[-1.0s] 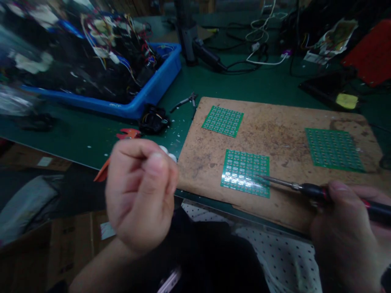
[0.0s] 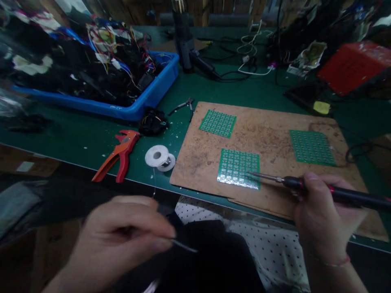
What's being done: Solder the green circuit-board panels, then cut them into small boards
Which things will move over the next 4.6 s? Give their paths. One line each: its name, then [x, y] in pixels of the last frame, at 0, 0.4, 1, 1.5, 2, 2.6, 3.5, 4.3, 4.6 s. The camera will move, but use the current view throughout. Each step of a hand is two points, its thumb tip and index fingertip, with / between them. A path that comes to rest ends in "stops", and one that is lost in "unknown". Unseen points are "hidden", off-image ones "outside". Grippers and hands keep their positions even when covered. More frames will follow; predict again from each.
black soldering iron: [318, 190] [315, 190] [305, 187] [302, 185] [301, 185] [305, 185] [301, 186] [303, 186] [308, 188]
strand of solder wire: [174, 241] [227, 179] [233, 179] [233, 179] [234, 179] [232, 175] [236, 178] [237, 176] [232, 172]
left hand: [169, 231]/[173, 219] [223, 185]/[223, 188] [230, 185]/[231, 187] [229, 185]/[231, 187] [229, 185]/[231, 185] [231, 181]/[231, 181] [232, 182]/[232, 187] [233, 182]/[236, 182] [227, 179]/[230, 175]
right hand: [306, 174]/[309, 185] [302, 175]/[306, 185] [295, 174]/[299, 185] [291, 173]/[296, 184] [292, 173]/[295, 184] [298, 174]/[300, 184] [294, 174]/[297, 182] [293, 174]/[297, 185] [299, 174]/[302, 184]

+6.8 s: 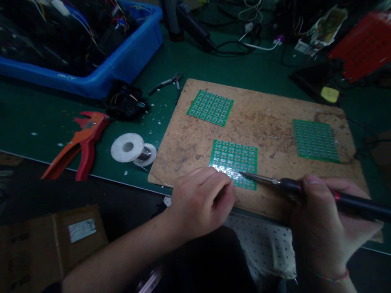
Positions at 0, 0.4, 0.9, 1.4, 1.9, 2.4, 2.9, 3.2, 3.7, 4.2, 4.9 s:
black soldering iron: [315, 191] [314, 192] [314, 193] [326, 205] [314, 208] [310, 205] stops
strand of solder wire: [233, 179] [233, 179] [233, 178] [210, 181] [222, 188] [224, 186] [224, 186] [225, 186] [226, 184] [229, 182] [230, 182]
left hand: [228, 187]/[228, 191] [227, 186]/[228, 191] [230, 185]/[229, 188] [208, 190]/[211, 189] [220, 195]/[218, 203] [220, 195]/[219, 202] [222, 194]/[219, 200] [222, 193]/[220, 200] [222, 193]/[218, 200] [226, 191]/[220, 199] [225, 191]/[221, 198]
right hand: [307, 177]/[307, 188] [305, 175]/[308, 187] [305, 175]/[307, 188] [321, 188]/[321, 200] [303, 190]/[306, 203] [300, 187]/[304, 200] [300, 188]/[304, 201] [299, 187]/[303, 200] [299, 187]/[301, 200] [306, 187]/[306, 200] [303, 187]/[307, 202]

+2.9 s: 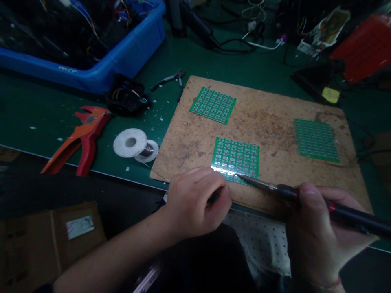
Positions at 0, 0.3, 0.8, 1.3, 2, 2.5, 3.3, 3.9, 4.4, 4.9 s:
black soldering iron: [312, 201] [311, 201] [311, 201] [315, 201] [312, 202] [322, 202] [315, 202] [315, 202] [328, 204] [326, 204]
strand of solder wire: [227, 182] [228, 182] [229, 180] [232, 179] [233, 178] [232, 175] [235, 179] [236, 178] [226, 174] [219, 179]
left hand: [225, 190]/[221, 197] [225, 190]/[223, 196] [225, 190]/[221, 196] [229, 188]/[223, 195] [228, 187]/[224, 195] [228, 181]/[229, 187] [231, 186]/[230, 189] [232, 184]/[230, 188] [221, 181]/[223, 175] [214, 185]/[214, 185]
right hand: [302, 185]/[305, 198] [301, 184]/[305, 197] [301, 184]/[303, 197] [309, 184]/[307, 197] [305, 184]/[308, 199] [314, 185]/[314, 198] [304, 186]/[309, 199] [307, 186]/[308, 199] [321, 187]/[320, 200] [319, 187]/[319, 200]

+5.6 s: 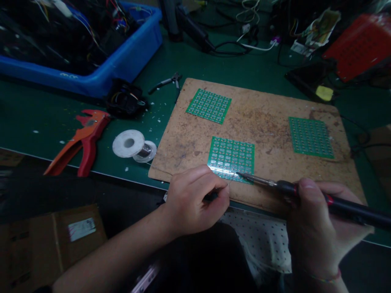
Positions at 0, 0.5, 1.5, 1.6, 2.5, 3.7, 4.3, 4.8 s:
black soldering iron: [310, 196] [308, 195] [311, 200] [306, 199] [302, 195] stops
left hand: [223, 190]/[225, 194] [223, 189]/[224, 193] [218, 188]/[220, 192] [218, 188]/[219, 192] [220, 186]/[220, 189] [222, 185]/[222, 189] [222, 184]/[223, 187] [224, 182]/[226, 185]
right hand: [303, 180]/[304, 192] [301, 180]/[302, 194] [301, 182]/[302, 195] [296, 182]/[299, 195] [294, 180]/[297, 193] stops

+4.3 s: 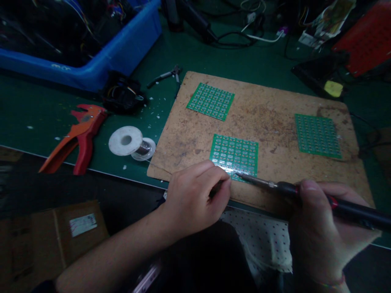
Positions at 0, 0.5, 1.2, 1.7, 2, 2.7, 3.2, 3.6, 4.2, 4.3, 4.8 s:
black soldering iron: [313, 197] [313, 197] [324, 200] [321, 200] [318, 198] [313, 196] stops
strand of solder wire: [230, 177] [231, 177] [213, 173] [247, 212] [223, 181] [223, 180] [223, 179] [223, 179] [228, 180] stops
left hand: [224, 184]/[225, 188] [226, 183]/[228, 185] [208, 178]/[208, 179] [241, 215]/[243, 219] [219, 186]/[218, 190] [220, 183]/[217, 190] [219, 184]/[217, 190] [219, 182]/[218, 189] [223, 183]/[223, 190] stops
right hand: [301, 179]/[303, 194] [303, 181]/[305, 194] [316, 183]/[315, 194] [313, 182]/[315, 195] [309, 182]/[309, 195] [304, 180]/[305, 192] stops

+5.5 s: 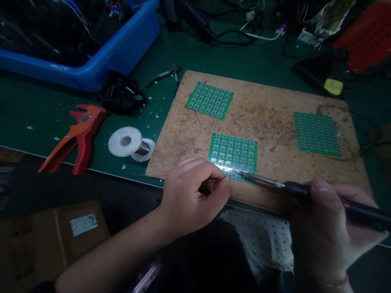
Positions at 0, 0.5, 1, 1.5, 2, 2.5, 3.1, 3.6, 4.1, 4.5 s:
black soldering iron: [320, 198] [315, 197] [314, 197] [315, 196] [335, 201] outside outside outside stops
strand of solder wire: [229, 177] [232, 178] [232, 177] [233, 177] [209, 165] [186, 170] [194, 173] [198, 156] hidden hidden
left hand: [224, 179]/[222, 188] [225, 183]/[223, 190] [227, 181]/[224, 187] [227, 181]/[225, 187] [205, 169]/[205, 174] [182, 167]/[185, 177] [188, 172]/[191, 184] [186, 157]/[199, 148] [230, 168]/[226, 135] [230, 167]/[225, 133]
right hand: [314, 182]/[316, 196] [306, 181]/[309, 192] [308, 181]/[309, 193] [306, 180]/[307, 191] [323, 183]/[319, 194] outside outside [378, 51]/[363, 62] [389, 217]/[369, 198] [334, 195]/[321, 185]

